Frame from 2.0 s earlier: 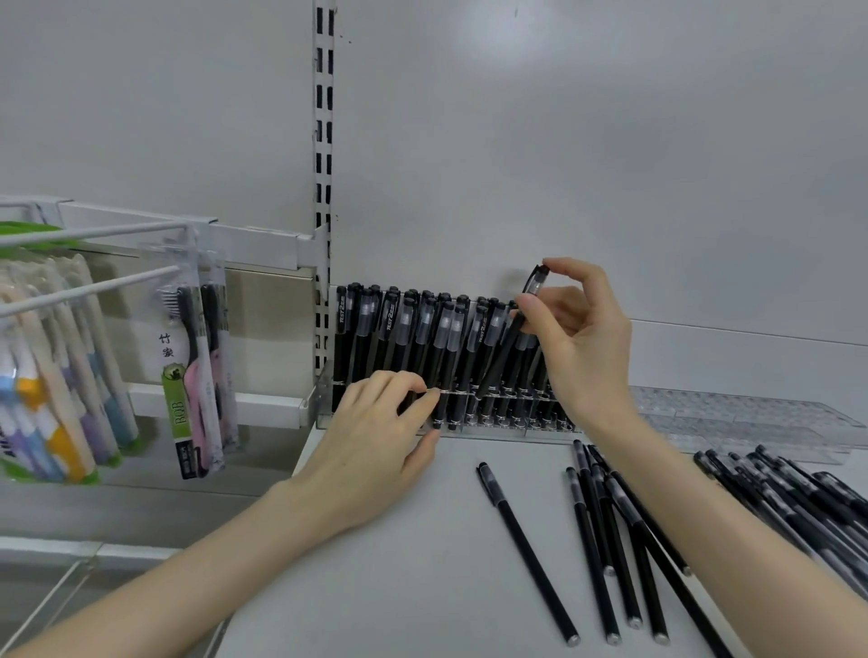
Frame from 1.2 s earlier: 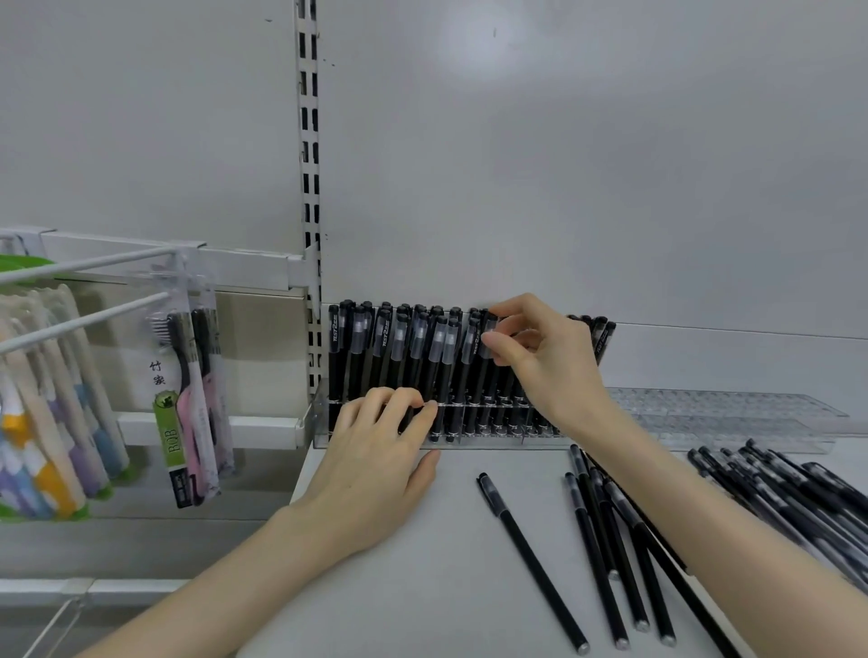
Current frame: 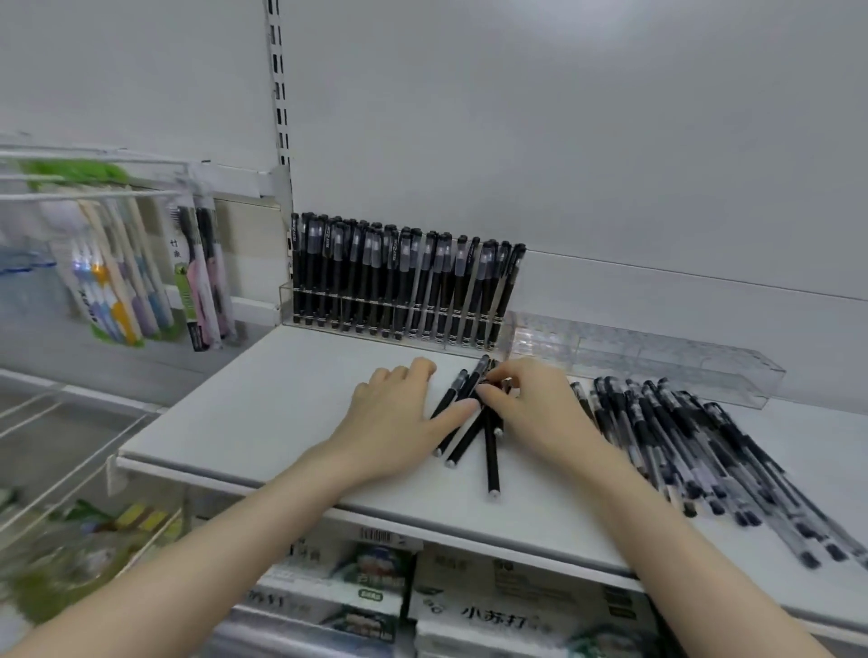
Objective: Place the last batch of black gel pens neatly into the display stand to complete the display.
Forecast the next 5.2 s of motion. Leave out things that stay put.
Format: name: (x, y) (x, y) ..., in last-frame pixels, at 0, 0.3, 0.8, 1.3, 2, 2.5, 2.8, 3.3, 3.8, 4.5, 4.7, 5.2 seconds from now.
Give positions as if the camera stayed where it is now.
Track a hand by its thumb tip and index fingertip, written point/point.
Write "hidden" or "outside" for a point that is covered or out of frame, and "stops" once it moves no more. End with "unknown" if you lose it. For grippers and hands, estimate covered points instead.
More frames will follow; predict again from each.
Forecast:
black gel pen: (468, 437) (472, 431) (444, 397) (429, 388) (437, 272) (404, 247) (395, 272) hidden hidden hidden hidden hidden
black gel pen: (465, 400) (461, 404) (442, 381) (419, 369) (386, 261) (360, 253) (365, 247) (428, 254) (439, 250) (415, 277) hidden hidden
black gel pen: (456, 414) (441, 406) (426, 394) (402, 381) hidden hidden hidden hidden (363, 285) (376, 297) (386, 303) (445, 248)
black gel pen: (445, 404) (424, 401) (411, 402) (385, 389) (352, 300) (324, 289) (331, 285) (362, 300) (354, 291) (361, 296) (370, 301) (356, 288)
left hand: (475, 394)/(440, 361) (467, 403)/(440, 371) (451, 402)/(426, 395) (435, 378)/(414, 383) (379, 284)/(390, 294) (355, 267)/(366, 278) (360, 262)/(375, 271) (393, 274)/(409, 285) (378, 270)/(378, 287) (384, 276)/(401, 294) (396, 288)/(411, 309) (377, 272)/(387, 293)
right hand: (479, 379)/(479, 379) (485, 385)/(493, 380) (492, 379)/(497, 384) (477, 380)/(482, 386) (453, 251)/(468, 239) (425, 234)/(450, 191) (417, 248)/(419, 229) (438, 221)/(453, 196) (449, 225)/(459, 191) (426, 243)/(429, 232) (398, 269)/(403, 247) (468, 215)/(471, 193)

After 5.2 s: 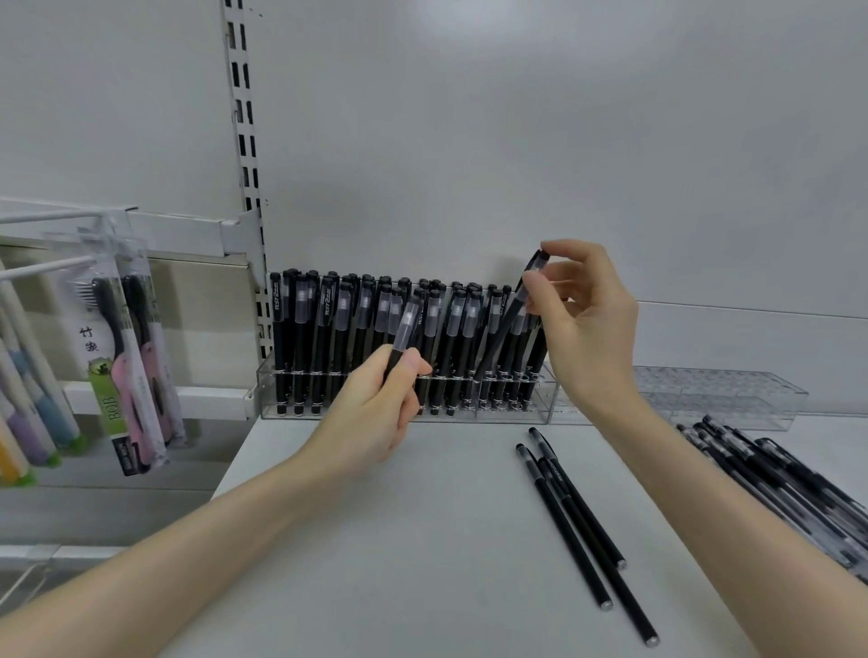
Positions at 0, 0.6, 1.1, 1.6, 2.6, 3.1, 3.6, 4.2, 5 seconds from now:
black gel pen: (511, 315) (486, 343) hidden hidden hidden hidden hidden hidden hidden
black gel pen: (391, 373) (412, 373) (471, 378) (530, 322) (507, 352) hidden hidden hidden hidden
black gel pen: (563, 526) (563, 526) (563, 526) (563, 526) (563, 526) (563, 526) (563, 526) (537, 482) (568, 331)
black gel pen: (599, 554) (599, 554) (599, 554) (599, 554) (599, 554) (599, 554) (599, 554) (549, 503) (466, 375)
black gel pen: (578, 498) (578, 498) (578, 498) (578, 498) (578, 498) (578, 498) (578, 498) (516, 489) (443, 383)
left hand: (415, 349)/(427, 373) (419, 366)/(438, 373) (460, 389)/(475, 405) (443, 424)/(444, 392) (439, 428)/(426, 387) (499, 453)/(473, 427) (621, 508)/(528, 476) (546, 455)/(537, 478) (478, 359)/(478, 370)
right hand: (528, 271)/(541, 247) (495, 303)/(492, 286) (494, 318)/(500, 301) (557, 272)/(568, 259) (514, 315)/(509, 298) (554, 360)/(544, 358) (586, 437)/(575, 440) (582, 431)/(573, 432) (549, 325)/(592, 248)

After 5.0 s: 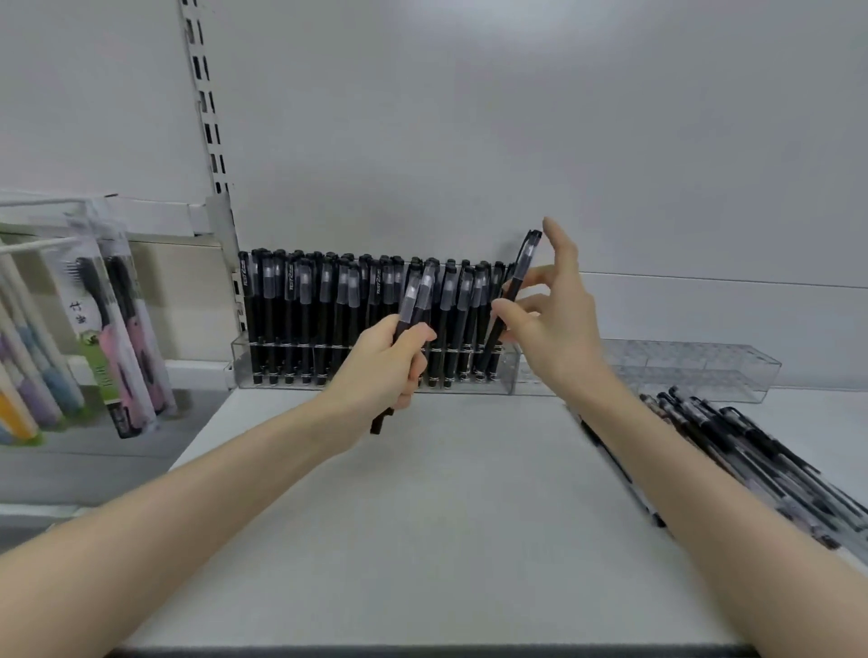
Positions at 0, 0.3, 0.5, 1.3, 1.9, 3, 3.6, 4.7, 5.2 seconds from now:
black gel pen: (510, 298) (489, 280) (472, 313) hidden hidden hidden hidden hidden hidden
black gel pen: (407, 339) (399, 335) (397, 350) (457, 335) (507, 290) hidden hidden hidden hidden
black gel pen: (396, 350) (394, 354) (393, 368) (439, 378) (424, 352) (541, 285) (505, 321) (511, 326) (511, 326)
left hand: (427, 327)/(431, 339) (421, 321)/(434, 330) (409, 328)/(427, 344) (468, 342)/(485, 365) (428, 338)/(433, 359) (446, 376)/(446, 350) (446, 389)/(436, 358) (664, 429)/(618, 407) (702, 446)/(610, 412)
right hand: (498, 295)/(537, 218) (487, 270)/(515, 207) (477, 278)/(485, 240) (471, 301)/(476, 272) (517, 267)/(531, 232) (554, 254)/(573, 222) (508, 289)/(512, 262) (714, 382)/(698, 375) (754, 448)/(706, 410)

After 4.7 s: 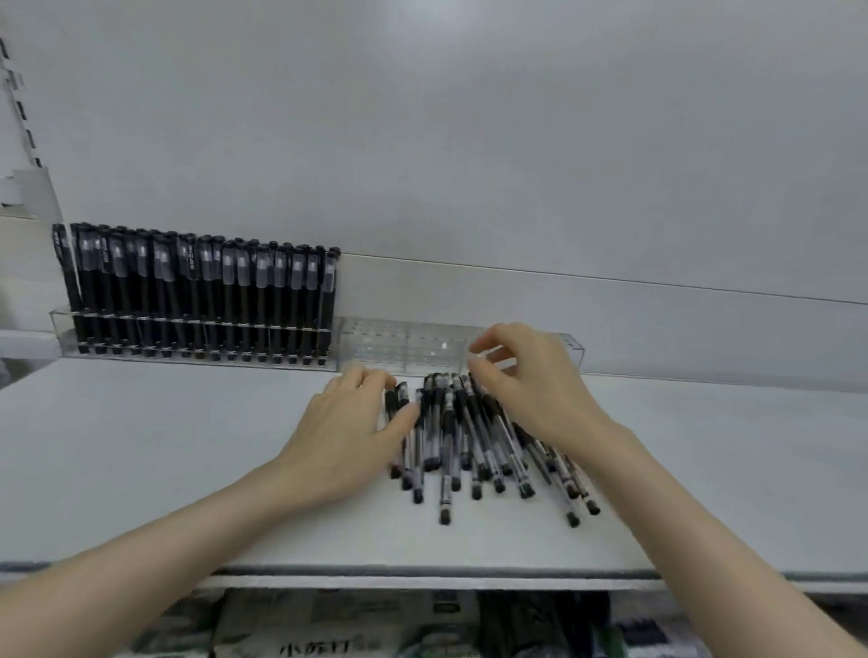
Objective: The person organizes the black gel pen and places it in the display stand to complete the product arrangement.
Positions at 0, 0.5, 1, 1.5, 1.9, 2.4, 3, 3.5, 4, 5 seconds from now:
clear gel pen with black cap: hidden hidden (411, 434) (401, 435) (423, 356) (414, 372) (385, 329) (381, 260) (364, 288) (358, 293)
clear gel pen with black cap: hidden hidden (415, 437) (405, 440) (435, 362) (423, 378) (365, 329) (295, 286) (302, 301) (301, 307)
clear gel pen with black cap: hidden hidden (406, 435) (390, 436) (414, 359) (405, 375) (360, 330) (309, 304) (307, 314) (306, 319)
clear gel pen with black cap: hidden hidden (402, 435) (383, 437) (410, 363) (399, 379) (353, 330) (300, 293) (303, 312) (299, 325)
clear gel pen with black cap: hidden hidden (428, 412) (419, 383) (382, 305) (397, 337) (357, 298) (289, 269) (294, 288) (295, 292)
left hand: (417, 394)/(401, 379) (466, 414)/(401, 384) (441, 426)/(416, 432) (437, 400)/(422, 422) (452, 339)/(445, 331) (452, 362)/(440, 352) (395, 321)/(396, 329) (317, 280)/(314, 300) (326, 297)/(320, 316) (336, 315)/(334, 314)
right hand: (469, 354)/(466, 350) (500, 414)/(490, 385) (499, 414)/(488, 384) (503, 412)/(491, 382) (514, 394)/(498, 371) (510, 384)/(495, 357) (393, 277)/(388, 297) (388, 224)/(383, 228) (356, 254)/(370, 233) (355, 252)/(351, 241)

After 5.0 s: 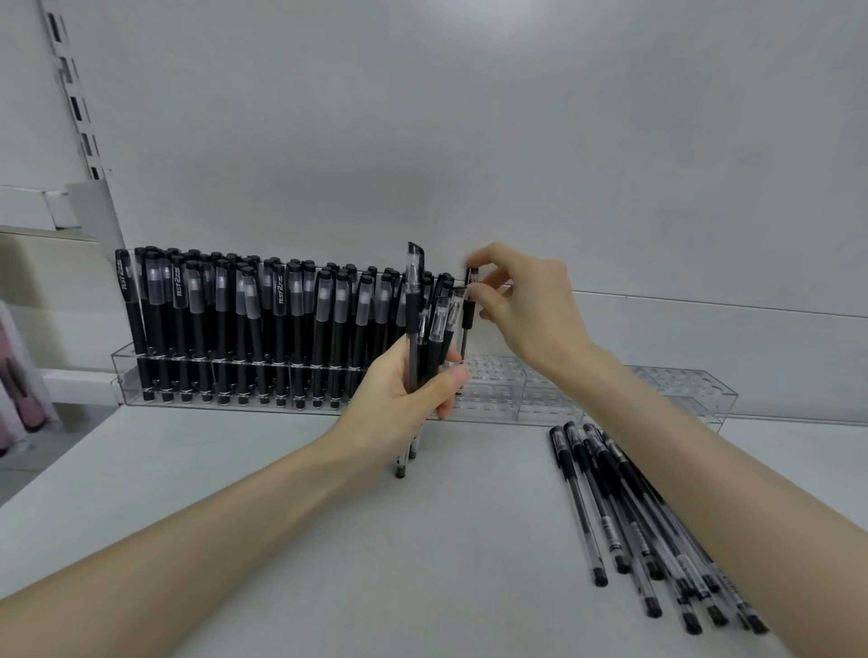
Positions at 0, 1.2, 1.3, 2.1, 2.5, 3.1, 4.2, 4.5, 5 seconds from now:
clear gel pen with black cap: (431, 360) (515, 294) (505, 299) (489, 324) (484, 334) stops
clear gel pen with black cap: (426, 369) (413, 351) (415, 350) (431, 350) (433, 342) (537, 289) (505, 328) (503, 335) (503, 335)
clear gel pen with black cap: (418, 376) (396, 358) (402, 359) (414, 376) (415, 369) (421, 362) (437, 364) (447, 371) (555, 289)
clear gel pen with black cap: (412, 335) (380, 325) (390, 324) (408, 338) (404, 336) (413, 336) (429, 343) (447, 339) (429, 345)
left hand: (463, 365)/(461, 363) (426, 327)/(422, 348) (432, 333)/(423, 365) (444, 351)/(455, 376) (442, 341)/(455, 367) (450, 348)/(463, 373) (439, 346)/(457, 364) (462, 350)/(482, 362) (442, 348)/(459, 363)
right hand: (471, 279)/(464, 265) (532, 247)/(533, 225) (519, 254)/(519, 232) (497, 272)/(499, 261) (502, 253)/(501, 248) (538, 242)/(574, 212) (510, 284)/(514, 273) (485, 289)/(484, 279) (572, 235)/(596, 219)

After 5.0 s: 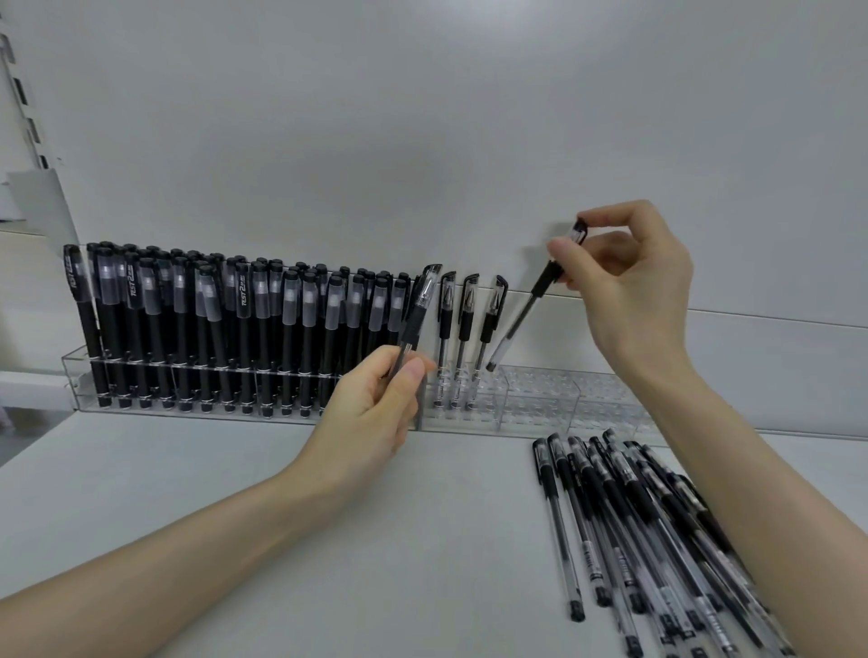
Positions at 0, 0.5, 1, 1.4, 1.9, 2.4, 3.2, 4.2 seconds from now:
clear gel pen with black cap: (537, 294) (506, 330) (500, 343) stops
clear gel pen with black cap: (403, 353) (414, 357) (433, 357) (541, 309) (542, 312) (522, 331) (521, 343) (521, 343)
left hand: (416, 357)/(434, 372) (413, 366)/(437, 377) (436, 366)/(459, 373) (475, 404)/(473, 378) (465, 446)/(457, 395) (464, 448)/(455, 395) (485, 441)/(471, 411) (650, 511)/(585, 496)
right hand: (556, 237)/(582, 220) (514, 282)/(516, 266) (505, 278)/(506, 269) (552, 265)/(572, 228) (550, 275)/(566, 247) (535, 286)/(531, 268) (592, 352)/(583, 357) (677, 492)/(644, 464)

